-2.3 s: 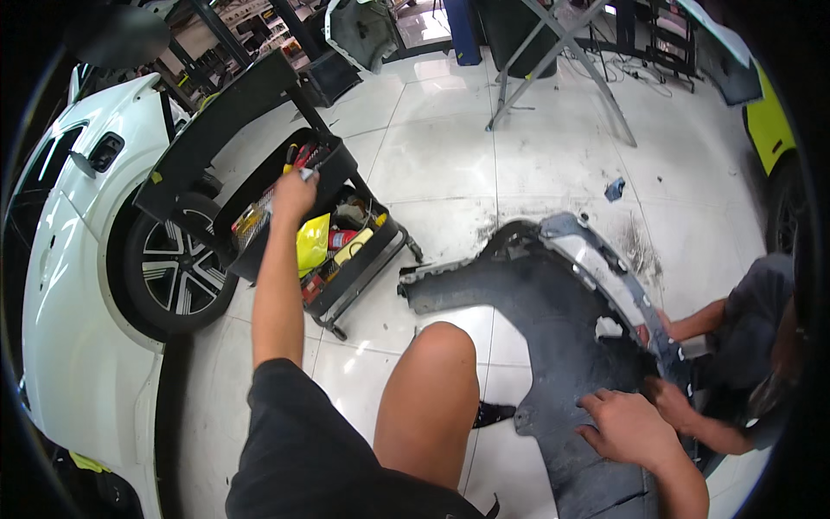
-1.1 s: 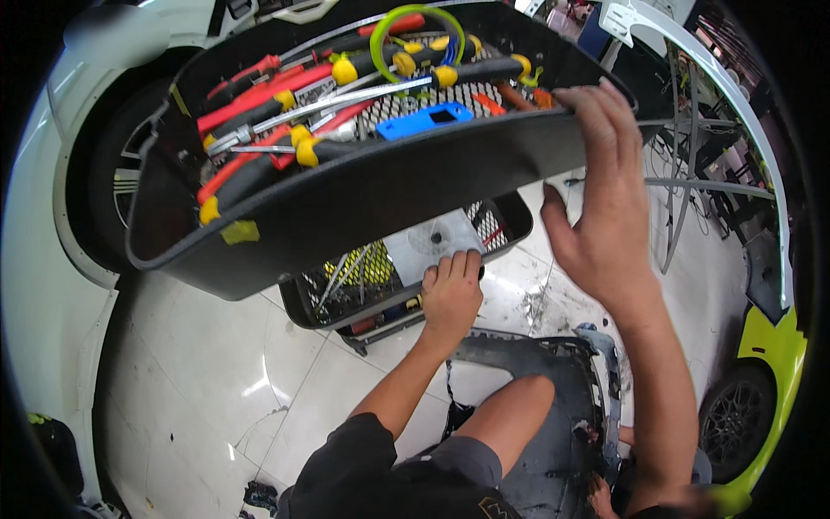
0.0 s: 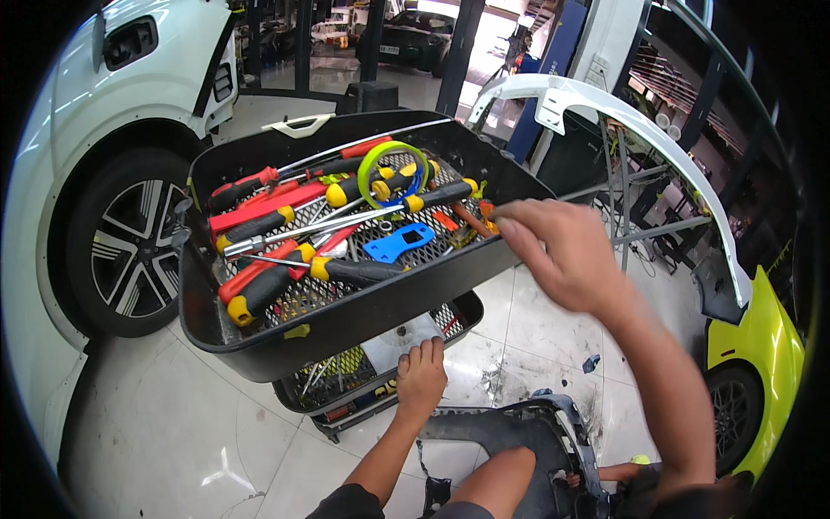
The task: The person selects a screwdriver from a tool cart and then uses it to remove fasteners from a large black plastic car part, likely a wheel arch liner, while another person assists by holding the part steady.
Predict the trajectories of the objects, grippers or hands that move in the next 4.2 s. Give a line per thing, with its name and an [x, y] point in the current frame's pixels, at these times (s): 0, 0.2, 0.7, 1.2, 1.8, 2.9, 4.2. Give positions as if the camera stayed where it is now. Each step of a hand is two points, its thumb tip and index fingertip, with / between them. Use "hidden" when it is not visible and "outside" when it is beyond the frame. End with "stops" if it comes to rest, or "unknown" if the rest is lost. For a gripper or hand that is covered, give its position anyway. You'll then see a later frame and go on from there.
long black and yellow socket driver: [407, 205] [423, 204] [439, 178] [415, 195] [415, 195] [415, 195] [421, 212]
black and yellow thin-shaft screwdriver: [340, 270] [340, 270] [340, 270] [341, 277] [340, 244] stops
right hand: [510, 241]/[504, 218] [480, 195]/[467, 175] [478, 197]/[473, 168] [367, 300]/[358, 265] [449, 263]/[453, 251] [448, 134]/[469, 211] [473, 203]/[466, 204]

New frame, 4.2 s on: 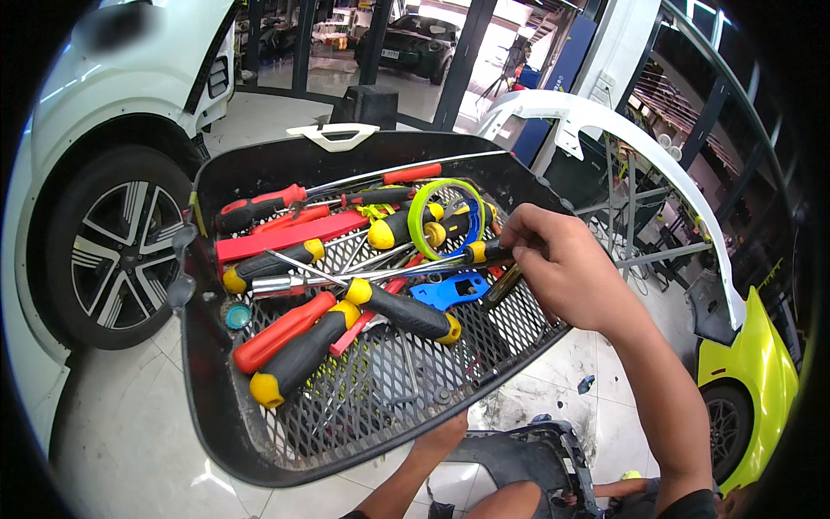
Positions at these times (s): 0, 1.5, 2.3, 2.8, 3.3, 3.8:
medium black and yellow screwdriver: [283, 261] [378, 52] [237, 221] [237, 221] [237, 221] hidden
long black and yellow screwdriver: [396, 228] [396, 228] [377, 233] [492, 108] [480, 114] [723, 492]
left hand: [452, 407]/[457, 388] [451, 399]/[456, 384] [448, 399]/[453, 386] [449, 398]/[454, 385] [445, 399]/[450, 384] [409, 371]/[397, 353]
right hand: [528, 251]/[516, 249] [367, 74]/[368, 85] [394, 233]/[358, 225] [562, 74]/[545, 85] [548, 77]/[531, 87] [720, 454]/[722, 424]

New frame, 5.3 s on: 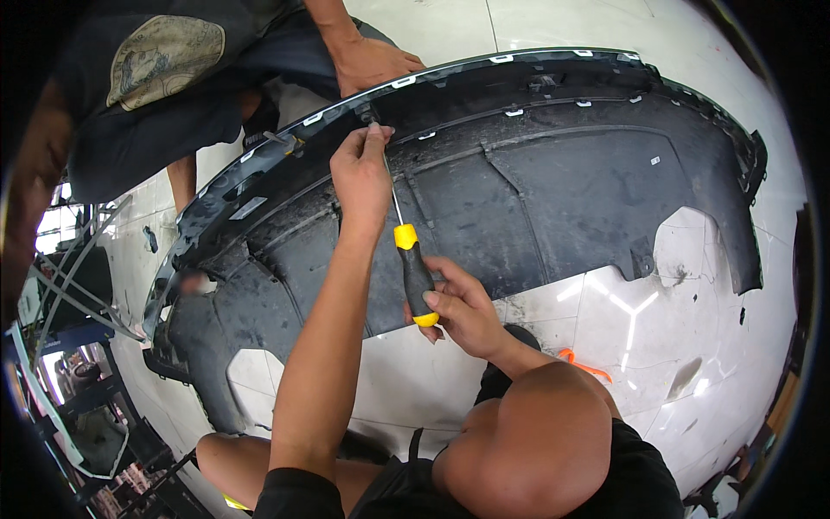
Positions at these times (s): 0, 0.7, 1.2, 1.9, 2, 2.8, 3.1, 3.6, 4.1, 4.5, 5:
long black and yellow screwdriver: [410, 256] [405, 253] [400, 239] [398, 242] [397, 212] [392, 265] [384, 248] [359, 225] [371, 253] [399, 252] [397, 254]
left hand: [375, 125]/[389, 131] [372, 125]/[385, 129] [363, 132]/[385, 138] [355, 94]/[355, 85] [349, 97]/[351, 87] [395, 237]/[398, 193] [384, 217]/[378, 176] [372, 188]/[332, 192] [380, 225]/[372, 201] [396, 231]/[402, 195] [428, 227]/[430, 200]
right hand: [428, 297]/[414, 259] [426, 292]/[405, 264] [437, 248]/[374, 247] [369, 258]/[386, 259] [401, 261]/[414, 235] [368, 278]/[407, 233] [376, 293]/[377, 276] [343, 302]/[324, 259] [382, 311]/[355, 291] [398, 306]/[375, 286] [386, 310]/[369, 294]

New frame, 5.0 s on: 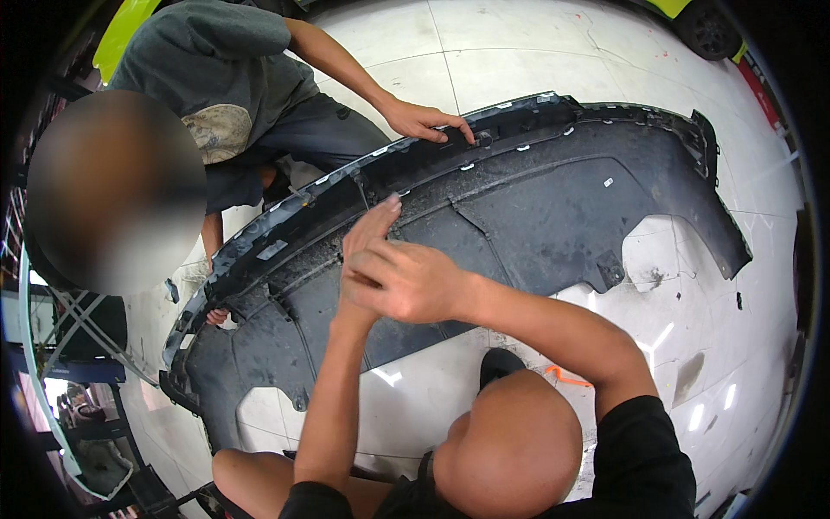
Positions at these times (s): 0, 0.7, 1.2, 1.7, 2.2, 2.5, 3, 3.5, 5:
long black and yellow screwdriver: [370, 246] [366, 246] [381, 264] [384, 264] [384, 253] [384, 253] [376, 244] [367, 239] [421, 259]
left hand: [399, 246]/[398, 227] [381, 246]/[370, 225] [391, 259]/[382, 241] [367, 192]/[357, 189] [371, 185]/[358, 187] [367, 188]/[357, 190] [373, 206]/[371, 186] [367, 218]/[373, 198] [365, 188]/[352, 186]
right hand: [368, 297]/[355, 279] [382, 292]/[356, 259] [384, 299]/[382, 251] [402, 322]/[392, 287] [402, 304]/[393, 269] [400, 305]/[392, 268] [393, 303]/[371, 277] [380, 292]/[369, 263] [442, 299]/[434, 287]

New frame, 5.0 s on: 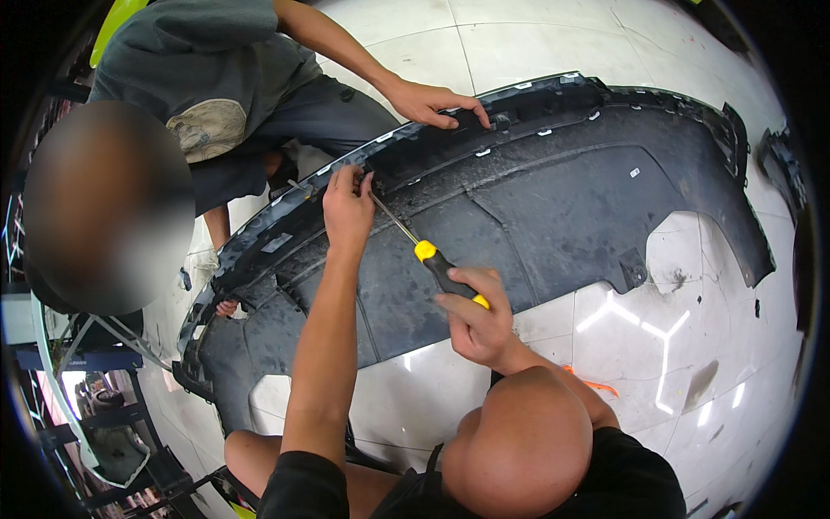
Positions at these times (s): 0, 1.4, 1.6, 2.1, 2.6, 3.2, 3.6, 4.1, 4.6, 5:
long black and yellow screwdriver: [433, 258] [600, 337] stops
large black plastic bumper panel: [444, 217] [465, 219] [459, 213] [455, 215] [414, 233] [485, 197] [463, 203] [390, 213] stops
left hand: [374, 176]/[360, 174] [345, 151]/[334, 154] [338, 164]/[338, 156] [345, 164]/[341, 152] [306, 190]/[297, 187] [368, 176]/[345, 178] [387, 178]/[356, 185] [306, 162]/[303, 190] [342, 241]/[340, 247] [350, 233]/[350, 237]
right hand: [455, 303]/[446, 294] [364, 181]/[365, 166] [358, 177]/[357, 167] [368, 179]/[363, 169] [378, 181]/[367, 160] [488, 167]/[483, 172] [491, 169]/[484, 173] [510, 235]/[507, 232] [521, 307]/[516, 307] [512, 311]/[510, 311]

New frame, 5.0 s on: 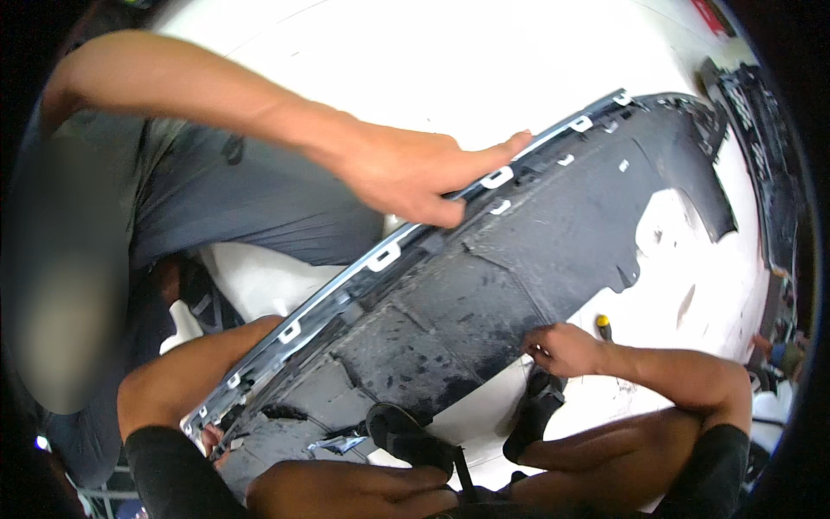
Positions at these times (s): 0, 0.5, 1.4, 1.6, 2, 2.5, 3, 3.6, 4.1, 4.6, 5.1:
large black plastic bumper panel: [460, 292] [460, 292] [463, 267] [455, 269] [461, 270] [468, 271] [467, 271] [468, 271] [475, 266] [474, 269] [467, 263]
stubby black and yellow flat screwdriver: hidden hidden [517, 265] [508, 268] [491, 245] [501, 238] [491, 214] [539, 217] [574, 185] [574, 179] [556, 190]
left hand: [299, 312]/[299, 312] [300, 342]/[295, 371] [386, 270]/[342, 283] [398, 267]/[345, 264] [422, 275]/[355, 269] [404, 257]/[372, 254] [395, 247]/[373, 248] [442, 271]/[422, 241] [442, 266]/[424, 247] [441, 271]/[426, 235] [436, 269]/[422, 226]
right hand: [536, 353]/[530, 350] [484, 351]/[471, 330] [516, 247]/[505, 261] [505, 248]/[492, 265] [495, 217]/[478, 235] [491, 209]/[482, 216] [486, 201]/[474, 201] [541, 186]/[526, 180] [567, 160]/[551, 160] [566, 155]/[552, 157] [553, 163]/[538, 158]

